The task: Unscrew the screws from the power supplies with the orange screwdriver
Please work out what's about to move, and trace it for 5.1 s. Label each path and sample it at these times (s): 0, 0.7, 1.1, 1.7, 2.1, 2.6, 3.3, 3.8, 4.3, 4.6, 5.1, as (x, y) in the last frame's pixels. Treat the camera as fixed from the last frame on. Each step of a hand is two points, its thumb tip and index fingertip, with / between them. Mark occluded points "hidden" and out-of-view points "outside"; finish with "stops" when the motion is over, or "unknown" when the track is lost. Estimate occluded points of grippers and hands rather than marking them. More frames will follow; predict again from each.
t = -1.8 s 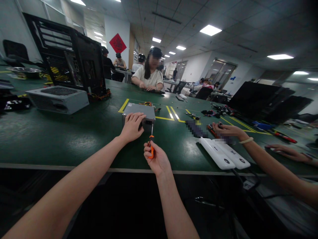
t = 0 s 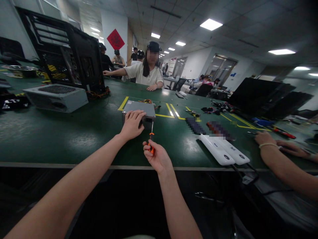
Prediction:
right hand: (149, 140)/(150, 141) (153, 139)/(152, 139) (154, 139)/(150, 138) (154, 138)/(149, 136) (154, 138)/(149, 136) (154, 138)/(149, 137) (153, 138)/(148, 135) (152, 139)/(151, 138) (153, 138)/(151, 138) (152, 138)/(150, 137) (155, 138)/(150, 135)

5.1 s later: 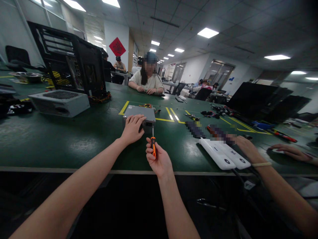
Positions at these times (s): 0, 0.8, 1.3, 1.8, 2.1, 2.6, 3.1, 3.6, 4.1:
orange and black screwdriver: (153, 144) (152, 144) (152, 144) (152, 144) (153, 144) (153, 145) (154, 142) (159, 140) (157, 140)
right hand: (155, 142)/(150, 139) (151, 143)/(148, 142) (153, 143)/(148, 140) (153, 143)/(151, 142) (154, 143)/(152, 141) (152, 146)/(154, 142) (151, 146)/(157, 139) (155, 143)/(151, 143) (153, 147)/(151, 140)

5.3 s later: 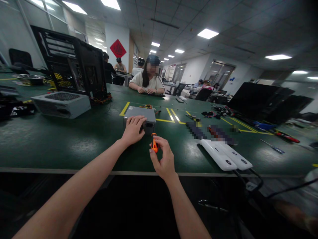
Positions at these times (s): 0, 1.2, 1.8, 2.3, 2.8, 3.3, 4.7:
right hand: (152, 151)/(153, 141) (153, 151)/(151, 141) (154, 150)/(152, 140) (153, 151)/(151, 140) (153, 151)/(151, 141) (153, 151)/(151, 141) (153, 142)/(153, 137)

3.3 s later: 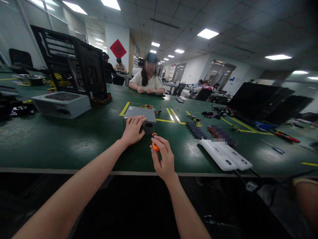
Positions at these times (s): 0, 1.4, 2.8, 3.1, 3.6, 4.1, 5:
right hand: (153, 151)/(151, 141) (153, 142)/(153, 137) (155, 143)/(154, 137) (155, 141)/(155, 136) stops

